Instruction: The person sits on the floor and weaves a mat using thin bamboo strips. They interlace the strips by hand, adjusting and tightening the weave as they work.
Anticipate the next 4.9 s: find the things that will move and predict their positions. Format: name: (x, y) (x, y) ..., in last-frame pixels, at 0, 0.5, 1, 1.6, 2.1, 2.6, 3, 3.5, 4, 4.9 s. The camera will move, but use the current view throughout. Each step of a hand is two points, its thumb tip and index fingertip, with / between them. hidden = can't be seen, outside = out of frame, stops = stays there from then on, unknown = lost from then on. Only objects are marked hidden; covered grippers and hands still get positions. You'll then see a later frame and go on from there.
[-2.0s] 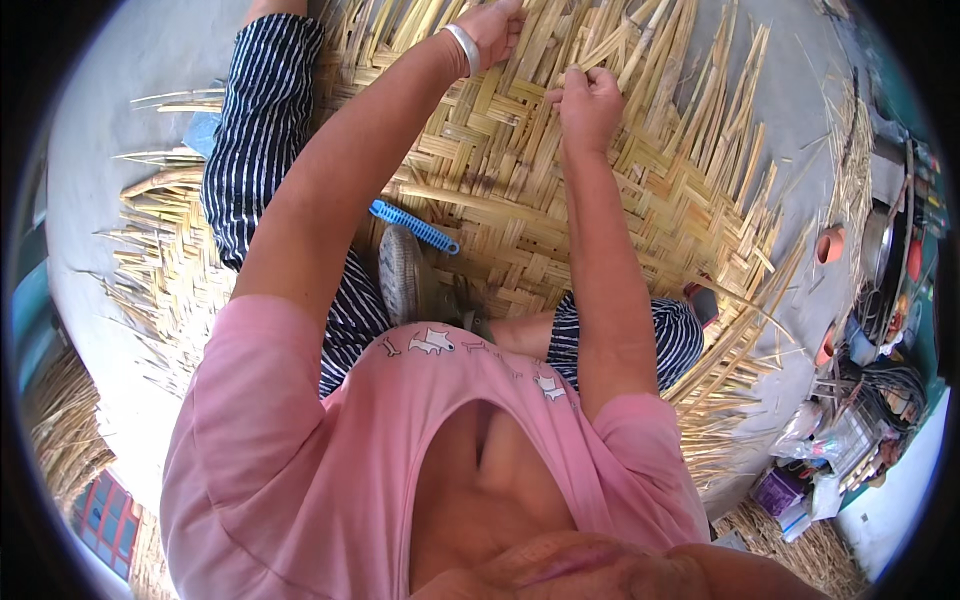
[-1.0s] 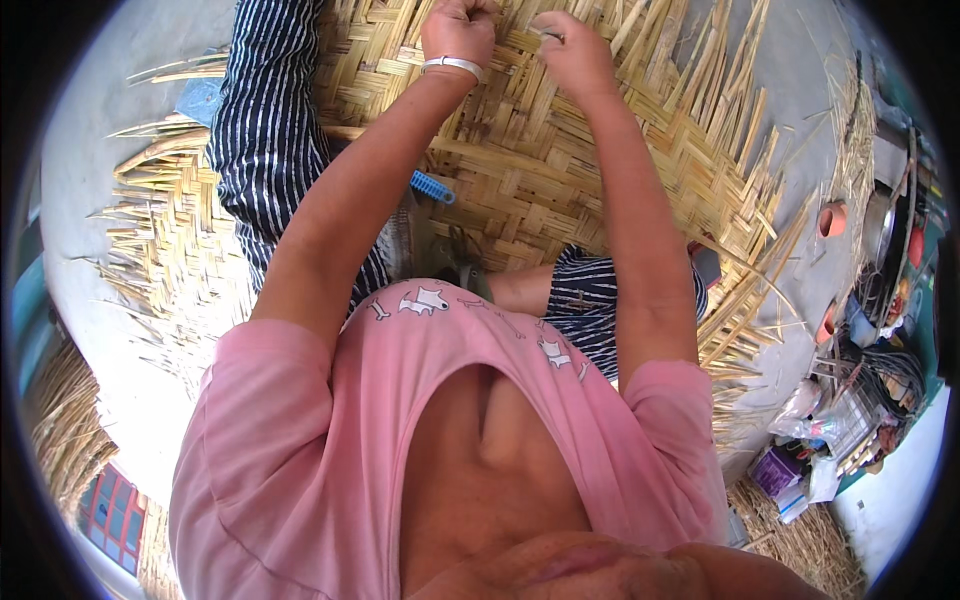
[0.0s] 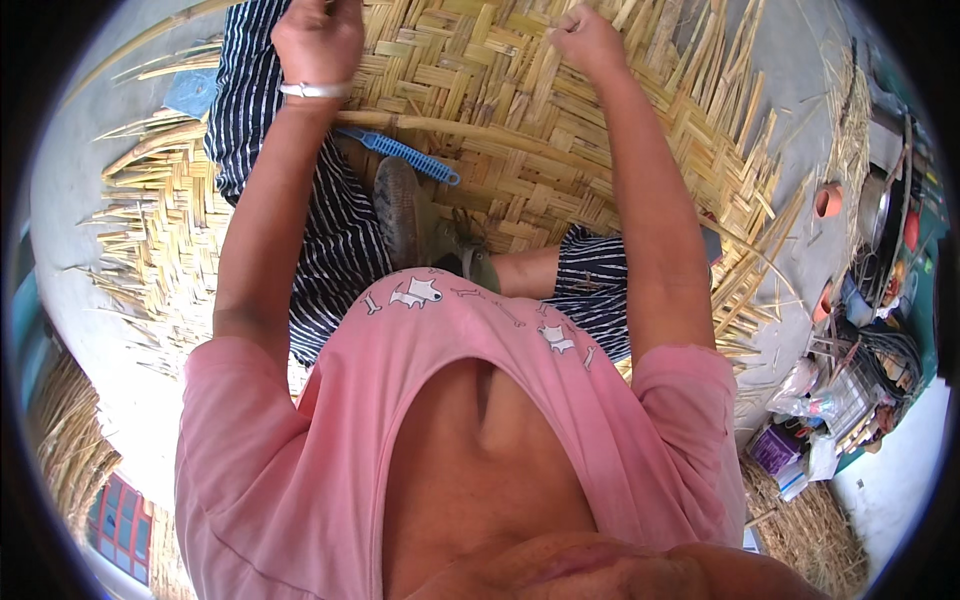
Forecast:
long thin bamboo strip: (202, 9) outside hidden hidden hidden outside stops
left hand: outside outside (588, 23)/(623, 25) (588, 32)/(589, 33) (574, 45)/(574, 39) (592, 34)/(585, 23) (566, 30)/(564, 25) (570, 39)/(566, 37) (584, 54)/(576, 48) (856, 183)/(858, 179)
right hand: (558, 31)/(569, 29) (619, 97)/(620, 90) (702, 87)/(693, 84) (716, 79)/(706, 70) (707, 70)/(696, 66) (690, 66)/(683, 63) (689, 61)/(680, 60) (688, 61)/(677, 58) (686, 62)/(673, 58) (814, 158)/(817, 121)

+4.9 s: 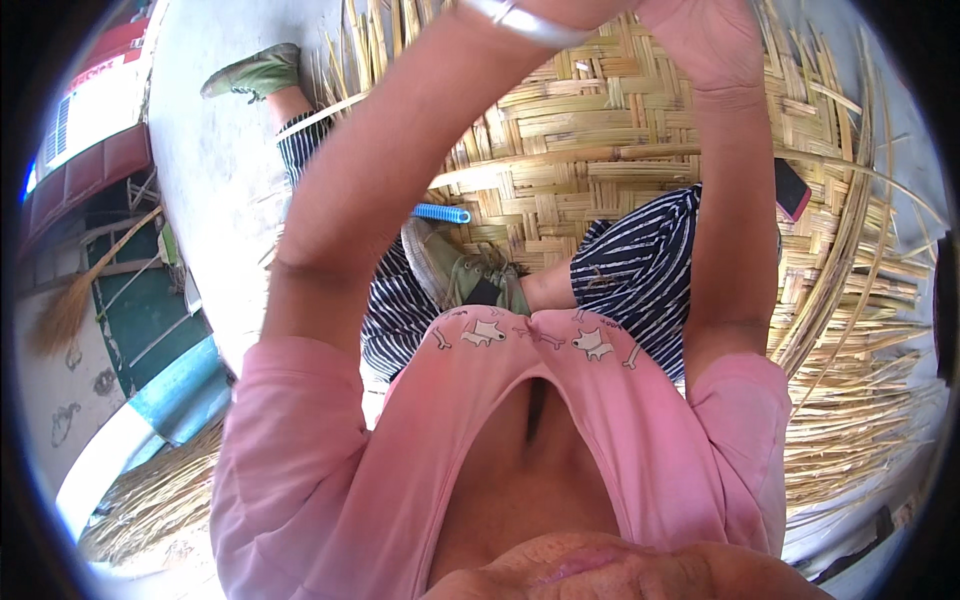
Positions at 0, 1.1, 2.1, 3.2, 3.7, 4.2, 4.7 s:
pair of narrow bamboo strips: hidden (569, 15) (555, 65) hidden hidden hidden hidden
right hand: outside (559, 15)/(563, 26) (562, 44)/(558, 44) (551, 29)/(552, 28) (546, 33)/(546, 32) (545, 41)/(547, 38) (557, 41)/(555, 33)

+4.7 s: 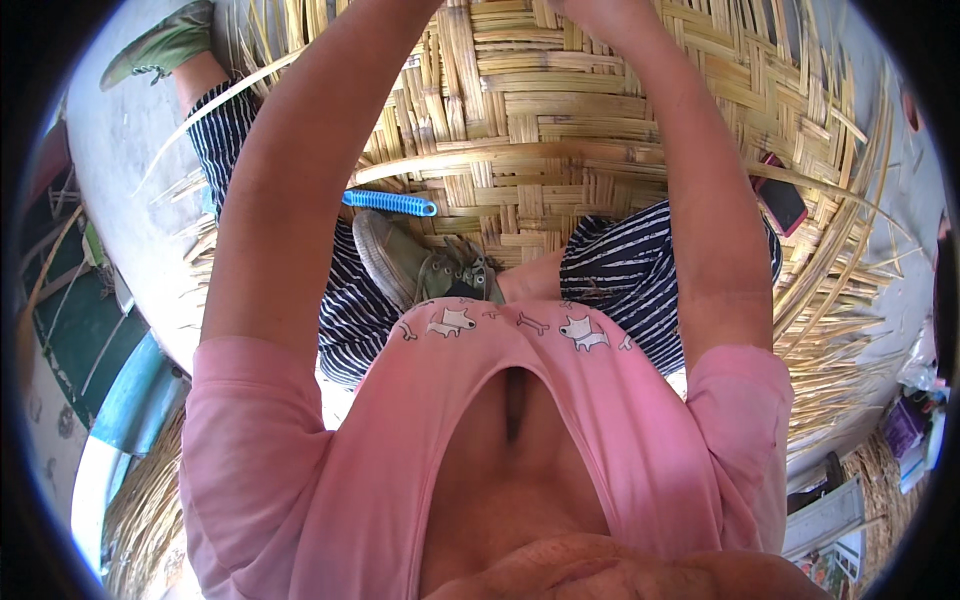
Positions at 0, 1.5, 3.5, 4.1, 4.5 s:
long thin bamboo strip: (247, 81) (151, 145) hidden (200, 131) hidden
left hand: outside (262, 56)/(265, 57) (314, 43)/(315, 37) (243, 77)/(242, 73) (292, 43)/(298, 35)
right hand: outside (444, 11)/(437, 3) (389, 16)/(383, 8) (310, 57)/(314, 44) (306, 48)/(323, 37)

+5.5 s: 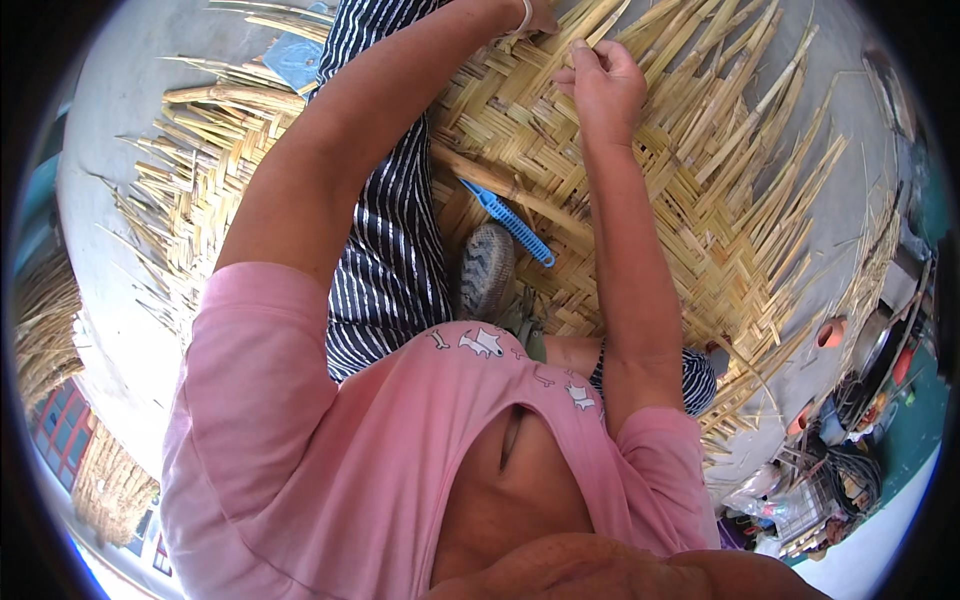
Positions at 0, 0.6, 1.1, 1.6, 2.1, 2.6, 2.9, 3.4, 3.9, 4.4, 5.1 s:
long wide bamboo strip: (543, 207) (543, 207) (543, 207) (543, 207) (543, 207) (543, 207) (543, 207) (543, 207) (543, 207) (523, 199) (603, 212)
left hand: (548, 30)/(530, 17) (526, 20)/(523, 12) (548, 12)/(552, 5) (492, 21)/(491, 12) outside outside outside outside outside (285, 139)/(288, 136) (494, 187)/(496, 155)
right hand: (578, 42)/(576, 47) (566, 33)/(563, 39) (547, 44)/(548, 33) (552, 57)/(542, 46) (546, 73)/(540, 62) (545, 72)/(540, 54) (547, 70)/(543, 56) (541, 72)/(533, 65) (537, 66)/(538, 54) (542, 192)/(549, 181) (701, 232)/(709, 231)

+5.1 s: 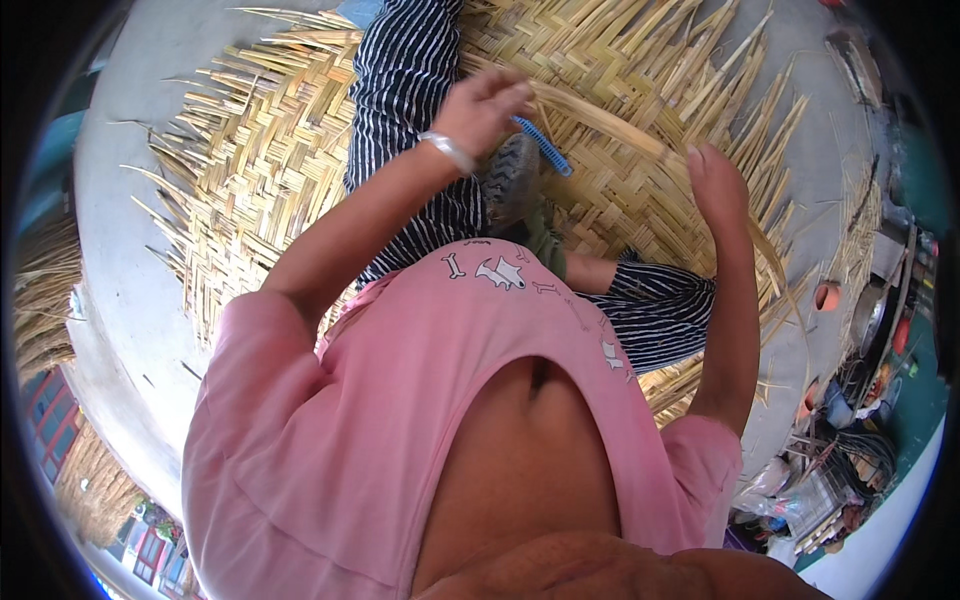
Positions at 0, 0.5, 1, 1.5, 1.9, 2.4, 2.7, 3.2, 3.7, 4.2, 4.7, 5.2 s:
long wide bamboo strip: (607, 123) (631, 156) (681, 164) (669, 193) (649, 175) (650, 183) (638, 209) (867, 454) (645, 192) (508, 118) (510, 89) (612, 120)
left hand: (527, 86)/(525, 77) (506, 60)/(514, 67) (674, 139)/(669, 142) (655, 145)/(647, 141) (590, 90)/(591, 86) (508, 28)/(510, 24) (513, 19)/(525, 26) (631, 128)/(639, 150) outside/(615, 21) unknown
right hand: (687, 146)/(696, 153) (774, 273)/(776, 285) (792, 362)/(789, 367) (671, 238)/(660, 246) (675, 246)/(668, 260) (683, 275)/(678, 283) (656, 291)/(660, 296) (889, 398)/(892, 384) (707, 264)/(704, 234) (660, 209)/(650, 184) (705, 233)/(699, 213) (691, 172)/(698, 153)

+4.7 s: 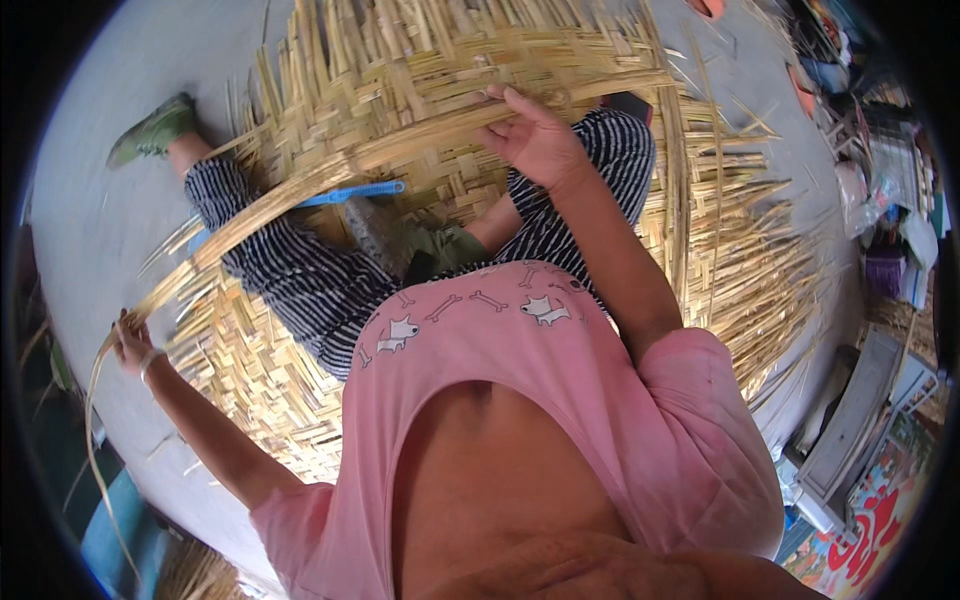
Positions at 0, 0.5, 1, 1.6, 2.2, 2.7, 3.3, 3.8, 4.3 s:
long wide bamboo strip: (322, 180) (357, 131) (293, 145) (221, 167) stops
pale flat bamboo strip: hidden hidden hidden hidden hidden hidden (420, 38) (427, 32) (431, 19)
left hand: (118, 320)/(118, 318) (301, 151)/(283, 130) (313, 57)/(314, 57) (331, 38)/(339, 40) (338, 39)/(343, 41) (342, 59)/(338, 56) (342, 42)/(343, 46) (337, 33)/(340, 34) (344, 30)/(347, 32)
right hand: (512, 95)/(492, 90) (448, 78)/(437, 61) (455, 58)/(446, 62) (448, 30)/(456, 20) (428, 26)/(432, 21) (430, 23)/(431, 10) (406, 13)/(408, 15) (398, 23)/(402, 30) (408, 25)/(410, 28)

